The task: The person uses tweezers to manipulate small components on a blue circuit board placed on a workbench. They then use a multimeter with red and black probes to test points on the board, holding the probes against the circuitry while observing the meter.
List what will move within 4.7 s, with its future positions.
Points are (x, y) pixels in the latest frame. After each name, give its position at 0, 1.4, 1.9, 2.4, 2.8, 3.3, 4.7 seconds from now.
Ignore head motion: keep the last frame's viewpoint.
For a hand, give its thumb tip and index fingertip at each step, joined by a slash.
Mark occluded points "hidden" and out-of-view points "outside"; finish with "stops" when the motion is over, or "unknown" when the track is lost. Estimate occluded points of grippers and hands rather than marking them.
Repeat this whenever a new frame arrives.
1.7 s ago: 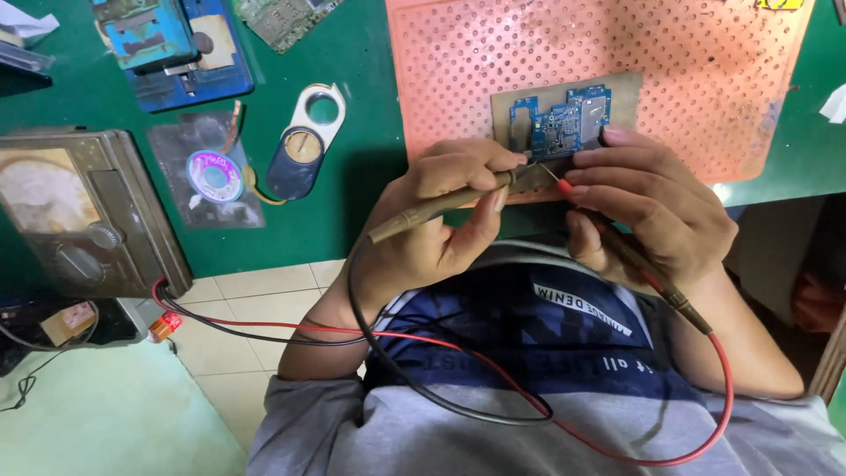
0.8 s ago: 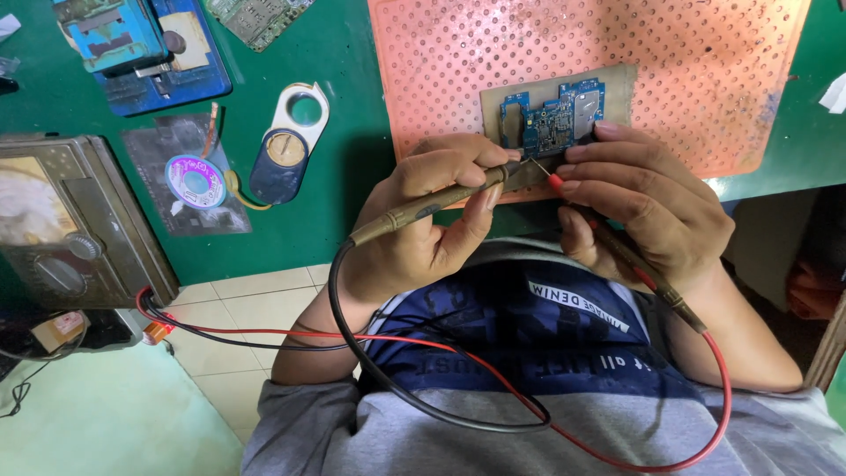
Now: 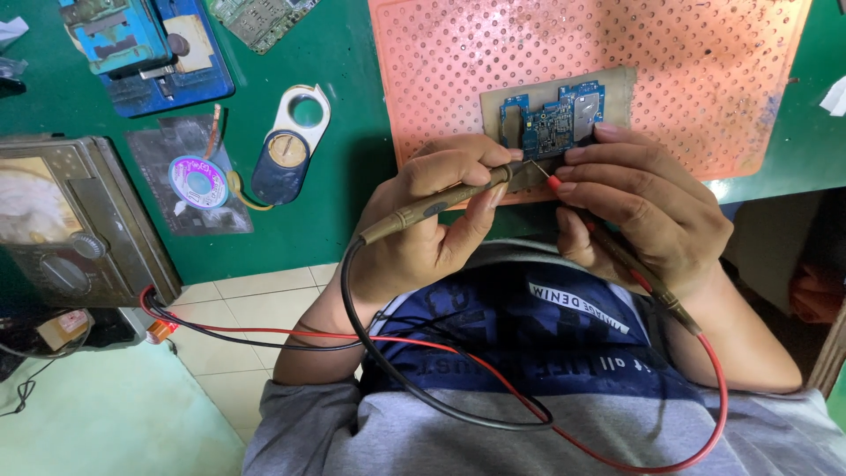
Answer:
multimeter probe with black lead: (439, 202) (430, 202) (444, 193) (470, 195) (470, 191) (472, 189) (465, 190)
multimeter probe with red lead: (623, 254) (672, 264) (682, 235) (677, 232) (675, 234) (676, 239) (660, 239)
left hand: (493, 196)/(480, 177) (490, 198)/(481, 182) (509, 182)/(493, 164) (527, 178)/(509, 169) (527, 180)/(511, 160) (533, 177)/(517, 152) (514, 188)/(503, 166)
right hand: (559, 213)/(561, 196) (611, 226)/(611, 197) (621, 187)/(621, 164) (618, 181)/(619, 163) (619, 182)/(620, 164) (619, 185)/(618, 167) (612, 201)/(619, 166)

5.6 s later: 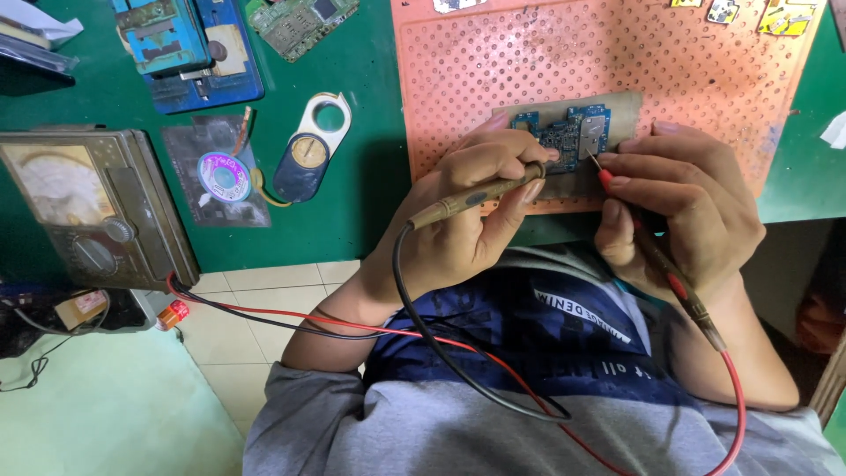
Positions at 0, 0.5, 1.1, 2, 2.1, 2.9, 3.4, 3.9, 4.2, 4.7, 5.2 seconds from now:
blue circuit board: (563, 138) (563, 138) (563, 138) (563, 138) (563, 138) (563, 138) (563, 138) (563, 138) (563, 138) (563, 138) (547, 150)
multimeter probe with black lead: (478, 196) (482, 195) (483, 199) (473, 190) (465, 193) (446, 197) (441, 204) (454, 250) (496, 417) (362, 388) (284, 310)
multimeter probe with red lead: (660, 257) (661, 258) (647, 243) (653, 249) (652, 259) (663, 261) (669, 267) (721, 320) (677, 400) (373, 376) (295, 318)
left hand: (528, 192)/(519, 169) (526, 194)/(520, 174) (519, 200)/(503, 180) (512, 198)/(504, 178) (512, 197)/(505, 177) (509, 195)/(491, 173) (508, 208)/(490, 180) (496, 274)/(511, 244) (543, 443)/(570, 405) (389, 414)/(380, 389) (298, 325)/(295, 322)
right hand: (611, 200)/(615, 189) (611, 201)/(608, 197) (612, 208)/(623, 191) (618, 208)/(625, 192) (612, 216)/(616, 193) (611, 203)/(619, 191) (618, 213)/(620, 191) (680, 277)/(640, 247) (587, 352)/(614, 341) (509, 371)/(537, 329) (571, 216)/(583, 147)

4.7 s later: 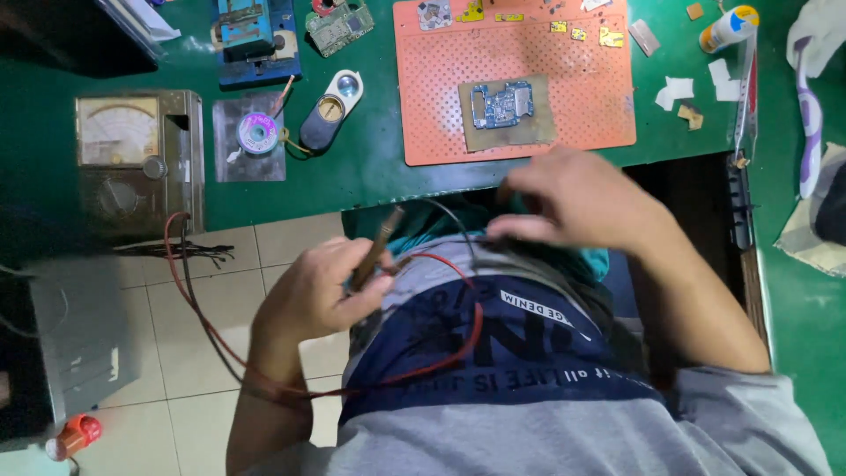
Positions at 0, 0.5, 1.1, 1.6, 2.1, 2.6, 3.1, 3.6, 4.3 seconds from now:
blue circuit board: (501, 104) (499, 111) (512, 116) (567, 38) (532, 44) (544, 45) (548, 51) stops
multimeter probe with black lead: (369, 262) (267, 313) hidden hidden hidden hidden hidden hidden hidden
multimeter probe with red lead: (379, 249) (277, 323) hidden hidden hidden hidden hidden hidden hidden
left hand: (393, 283)/(383, 270) (279, 328)/(275, 333) (382, 297)/(390, 253) (554, 76)/outside (521, 83)/(519, 23) (523, 97)/(518, 13) (527, 92)/(525, 1) (528, 85)/outside (531, 86)/outside
right hand: (491, 229)/(508, 199) (520, 136)/(520, 92) (543, 121)/(548, 106) outside (596, 29)/outside (592, 16)/outside (571, 45)/outside (571, 61)/outside (573, 65)/outside

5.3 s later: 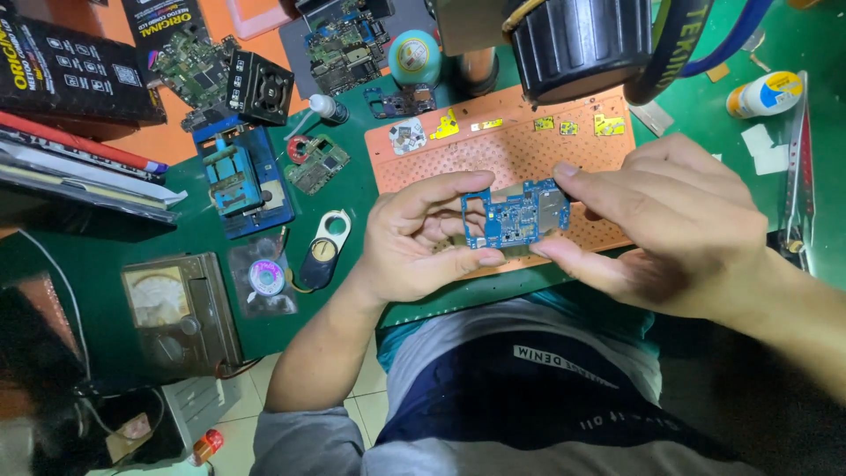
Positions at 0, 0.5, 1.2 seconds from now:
blue circuit board: (516, 214) (516, 217) (501, 223)
left hand: (494, 265)/(481, 181) (499, 267)/(484, 185) (404, 176)/(433, 136)
right hand: (532, 237)/(564, 173) (533, 240)/(564, 173) (519, 264)/(519, 183)

